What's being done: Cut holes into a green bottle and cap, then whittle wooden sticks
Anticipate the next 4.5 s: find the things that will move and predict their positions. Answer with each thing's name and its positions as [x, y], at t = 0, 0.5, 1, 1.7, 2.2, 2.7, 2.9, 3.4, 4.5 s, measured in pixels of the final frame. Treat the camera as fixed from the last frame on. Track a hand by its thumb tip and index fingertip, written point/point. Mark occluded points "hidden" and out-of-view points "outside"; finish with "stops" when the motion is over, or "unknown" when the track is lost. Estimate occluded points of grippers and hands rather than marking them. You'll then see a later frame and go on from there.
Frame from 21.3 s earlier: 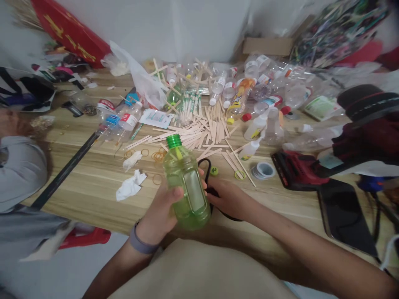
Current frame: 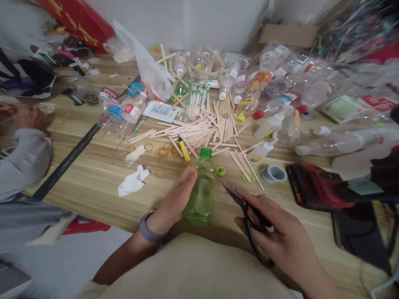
black scissors: [247, 214] [240, 199] [241, 202] [251, 218] [239, 213] [237, 214] [237, 213] [237, 216] [244, 214]
right hand: [240, 215]/[236, 191] [247, 207]/[237, 188] [253, 207]/[239, 189] [241, 214]/[233, 201] [234, 216]/[233, 198] [233, 217]/[232, 201] [235, 217]/[234, 202] [232, 216]/[229, 204] [230, 216]/[235, 199]

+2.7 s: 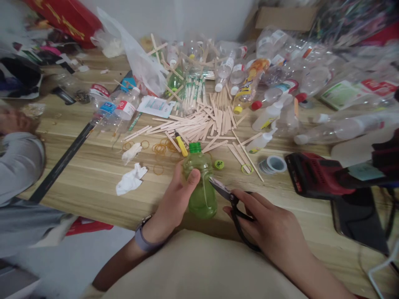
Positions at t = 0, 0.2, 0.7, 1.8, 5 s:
green plastic bottle: [200, 183] [200, 182] [201, 182] [203, 184] [209, 197]
black scissors: [236, 207] [237, 206] [237, 210] [244, 207] [247, 192]
left hand: [196, 167]/[196, 158] [197, 168]/[196, 156] [199, 170]/[196, 156] [196, 168]/[197, 161] [211, 183]/[206, 174]
right hand: [233, 210]/[232, 194] [235, 210]/[233, 195] [232, 209]/[228, 197] [230, 209]/[234, 192] [263, 192]/[249, 185]

